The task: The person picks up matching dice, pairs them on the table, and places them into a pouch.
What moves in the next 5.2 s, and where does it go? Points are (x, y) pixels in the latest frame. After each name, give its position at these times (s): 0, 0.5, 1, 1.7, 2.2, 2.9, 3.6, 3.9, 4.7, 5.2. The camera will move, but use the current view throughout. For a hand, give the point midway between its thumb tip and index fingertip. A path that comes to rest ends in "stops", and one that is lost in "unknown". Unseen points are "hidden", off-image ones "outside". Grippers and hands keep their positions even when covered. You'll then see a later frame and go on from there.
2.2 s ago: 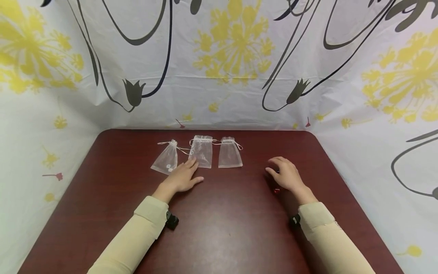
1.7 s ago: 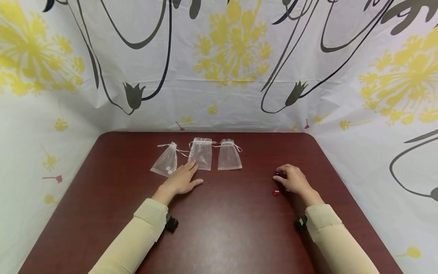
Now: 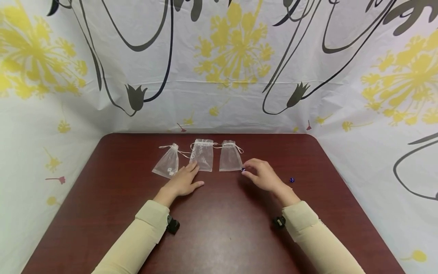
blue die: (244, 169) (219, 183) (208, 193) stops
right hand: (246, 171) (221, 184) (209, 195) (213, 189) (227, 176) (251, 168) (278, 168) (289, 169) (296, 181) (296, 181)

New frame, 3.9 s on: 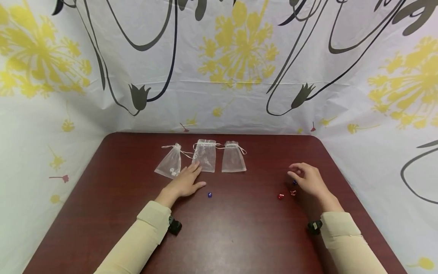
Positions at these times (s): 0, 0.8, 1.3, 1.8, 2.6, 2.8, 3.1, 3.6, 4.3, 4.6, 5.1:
blue die: (294, 183) (296, 182) (297, 182) (291, 176) (261, 177) (251, 179) (241, 184) (225, 193) stops
right hand: (293, 171) (300, 183) (300, 183) (295, 178) (264, 179) (255, 180) (243, 185) (229, 195) (227, 198) (226, 195) (228, 185)

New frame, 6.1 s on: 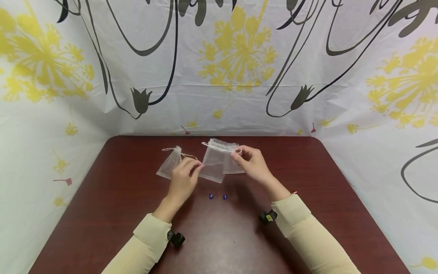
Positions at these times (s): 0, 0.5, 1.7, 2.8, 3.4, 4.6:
blue die: (211, 196) (211, 196) (211, 196) (211, 196) (211, 193) (220, 157)
sheer white drawstring pouch: (218, 161) (219, 161) (199, 170) (194, 172) (194, 174) (200, 177)
left hand: (206, 165) (204, 155) (194, 165) (190, 168) (190, 170) (196, 173)
right hand: (236, 156) (235, 154) (220, 168) (211, 198) (213, 193) (220, 160)

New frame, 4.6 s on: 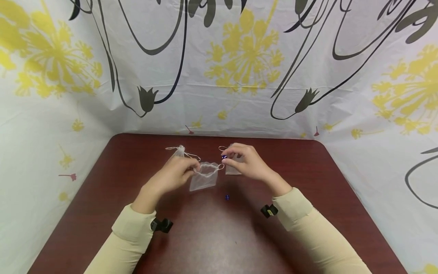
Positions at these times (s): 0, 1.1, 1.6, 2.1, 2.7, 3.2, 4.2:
blue die: (224, 157) (205, 185) (203, 185) stops
right hand: (225, 160) (220, 163) (234, 166) (231, 177) (228, 190) (227, 195) (228, 194)

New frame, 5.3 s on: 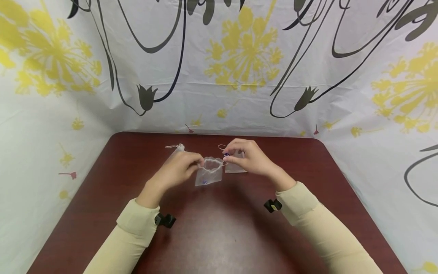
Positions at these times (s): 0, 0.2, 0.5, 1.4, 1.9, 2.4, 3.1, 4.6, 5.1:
blue die: (205, 183) (207, 183) (209, 180) (206, 181) (205, 178) (203, 175) (200, 171) hidden hidden
blue die: (227, 155) (223, 156) (221, 158) (209, 180) (209, 179) (207, 175) (203, 171) hidden hidden
sheer white drawstring pouch: (209, 172) (212, 172) (213, 171) (211, 167) (210, 166) (209, 164) (206, 162) (203, 157) (203, 157)
left hand: (205, 166) (209, 166) (211, 165) (208, 155) (197, 154) (191, 155) (188, 154) (221, 160) (233, 169)
right hand: (227, 158) (223, 159) (222, 161) (227, 162) (232, 157) (236, 156) (231, 156) (244, 152) (259, 160)

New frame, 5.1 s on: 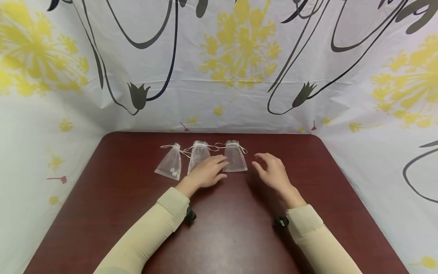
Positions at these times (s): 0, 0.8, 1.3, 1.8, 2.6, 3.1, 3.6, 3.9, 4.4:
red die: hidden (281, 196) (281, 196) (282, 195) (282, 194) (277, 189) (263, 187) (252, 188) (235, 190)
left hand: (231, 169) (234, 177) (234, 178) unknown
right hand: (257, 159) (273, 173) (280, 185) (281, 191) (283, 196) (278, 191) (263, 190) (253, 191) (236, 194)

